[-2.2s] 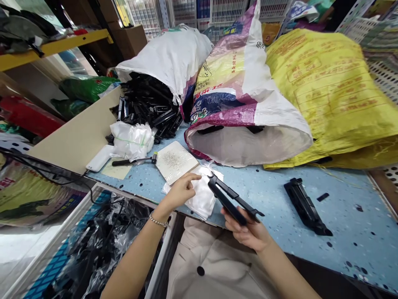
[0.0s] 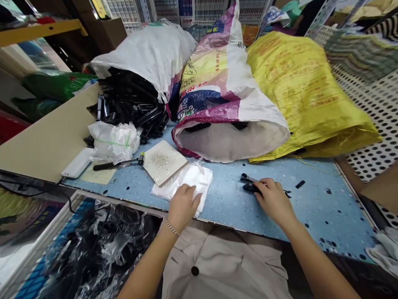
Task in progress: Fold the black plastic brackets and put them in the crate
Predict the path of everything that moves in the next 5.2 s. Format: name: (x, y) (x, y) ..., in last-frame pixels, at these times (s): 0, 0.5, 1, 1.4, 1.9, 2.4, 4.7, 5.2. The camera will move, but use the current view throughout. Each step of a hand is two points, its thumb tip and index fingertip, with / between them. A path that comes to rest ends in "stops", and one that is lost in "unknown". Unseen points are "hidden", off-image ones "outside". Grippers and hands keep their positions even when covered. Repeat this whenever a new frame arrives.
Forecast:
black plastic bracket: (261, 188) (251, 192) (241, 183) (207, 169) (205, 198) (166, 199) hidden hidden
left hand: (198, 198)/(197, 198) (197, 185)/(193, 190) (194, 189)/(189, 186) (184, 184)/(183, 182) (178, 190)/(187, 173) (204, 224)/(211, 206) (155, 227)/(149, 217) unknown
right hand: (261, 192)/(256, 184) (254, 203)/(249, 201) (237, 192)/(230, 190) (209, 174)/(208, 178) (214, 204)/(211, 211) (199, 208)/(195, 202) (203, 205)/(200, 204) (235, 161)/(230, 159)

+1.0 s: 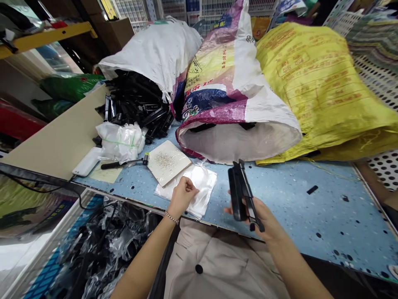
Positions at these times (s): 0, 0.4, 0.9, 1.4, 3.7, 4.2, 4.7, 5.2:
black plastic bracket: (242, 195) (207, 177) (203, 208) (162, 209) hidden hidden hidden hidden
left hand: (197, 191)/(192, 188) (187, 186)/(186, 184) (180, 192)/(190, 175) (205, 229)/(213, 211) (159, 225)/(154, 216) unknown
right hand: (242, 197)/(234, 194) (212, 177)/(211, 181) (216, 208)/(214, 215) (201, 212)/(198, 205) (205, 208)/(203, 206) (240, 163)/(235, 161) unknown

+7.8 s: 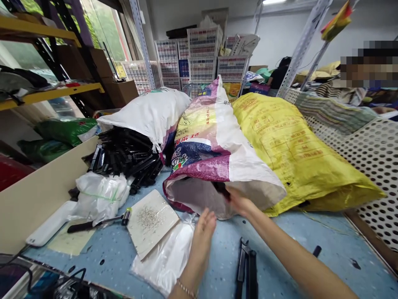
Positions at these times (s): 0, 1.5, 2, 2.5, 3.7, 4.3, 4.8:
black plastic bracket: hidden hidden (211, 248) (207, 257) (228, 253) outside outside
black plastic bracket: hidden hidden hidden hidden (212, 185) outside (211, 285)
left hand: (216, 222)/(214, 211) (224, 259)/(221, 237) (213, 237)/(200, 216) (205, 230)/(199, 213) (226, 261)/(221, 237) (232, 259)/(232, 258) (212, 248)/(213, 238)

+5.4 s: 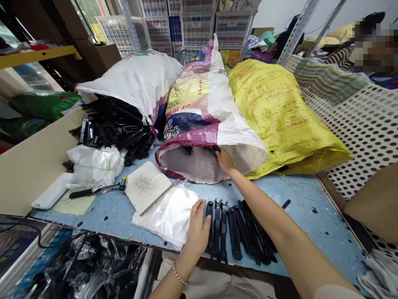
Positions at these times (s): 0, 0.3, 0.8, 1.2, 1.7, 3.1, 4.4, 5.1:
black plastic bracket: (216, 229) (222, 216) stops
black plastic bracket: (213, 152) (199, 194) (198, 218) (203, 228) (200, 233) (211, 227) (191, 191) (187, 224)
left hand: (208, 215)/(205, 201) (202, 187)/(200, 181) (199, 200)/(203, 199) (202, 203)/(210, 200) (206, 218)/(203, 211) (207, 208)/(210, 214) (176, 210)/(174, 217) (164, 211)/(172, 202)
right hand: (217, 153)/(216, 151) (210, 208)/(206, 196) (201, 182)/(202, 188) (216, 256)/(215, 241) (212, 254)/(214, 262) (270, 229)/(269, 222) (198, 202)/(192, 204) (204, 226)/(191, 240)

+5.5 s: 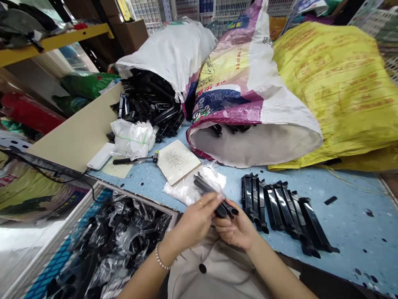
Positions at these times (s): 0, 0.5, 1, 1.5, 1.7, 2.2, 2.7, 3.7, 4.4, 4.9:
black plastic bracket: (275, 208) (275, 208) (275, 208) (275, 208) (275, 208) (275, 208) (275, 208) (256, 207) (228, 172) (227, 175)
black plastic bracket: (254, 201) (254, 201) (254, 201) (241, 199) (238, 187) (226, 181) (208, 196) hidden hidden hidden
black plastic bracket: (215, 196) (139, 225) hidden hidden hidden hidden hidden hidden hidden hidden
clear plastic bag: (208, 189) (137, 222) hidden hidden hidden hidden hidden hidden hidden hidden
left hand: (206, 213)/(222, 195) (147, 246)/(155, 237) (138, 215)/(134, 222) (209, 197)/(208, 199) (206, 191)/(203, 197) (193, 193)/(202, 187) (209, 223)/(225, 204) (212, 200)/(213, 200) (206, 192)/(200, 190) (189, 191)/(198, 191)
right hand: (224, 200)/(217, 216) (207, 231)/(199, 222) (236, 214)/(231, 212) (245, 183)/(233, 182) (252, 179)/(241, 175) (224, 195)/(219, 196) (213, 210)/(215, 214) (268, 216)/(267, 203) (230, 182)/(230, 183) (231, 188)/(229, 188)

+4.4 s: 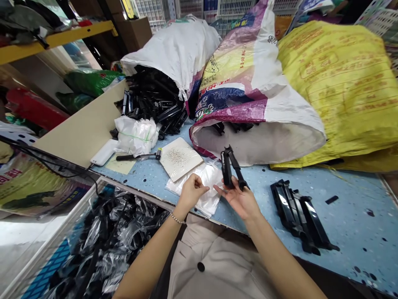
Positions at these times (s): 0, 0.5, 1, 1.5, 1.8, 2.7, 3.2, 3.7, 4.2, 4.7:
black plastic bracket: (295, 214) (295, 214) (295, 214) (295, 214) (295, 214) (251, 192) (229, 181) (226, 208) (190, 199) hidden
black plastic bracket: (231, 169) (230, 172) (213, 191) hidden hidden hidden hidden hidden hidden hidden
clear plastic bag: hidden hidden hidden (203, 188) (203, 188) (207, 187) (205, 189) (209, 185) (194, 191) hidden
left hand: (209, 188)/(202, 186) (192, 187)/(201, 187) (220, 220)/(235, 200) (135, 243)/(143, 236) (160, 218)/(160, 222) (208, 192)/(208, 196) (193, 192)/(201, 194) (196, 195)/(208, 179) (213, 241)/(224, 221) unknown
right hand: (233, 178)/(233, 179) (234, 185)/(232, 185) (220, 204)/(218, 204) (220, 213)/(215, 206) (264, 203)/(260, 200) (253, 195)/(245, 192) (225, 184)/(220, 186) (234, 218)/(222, 224) (212, 221)/(207, 210) (247, 211)/(239, 205)

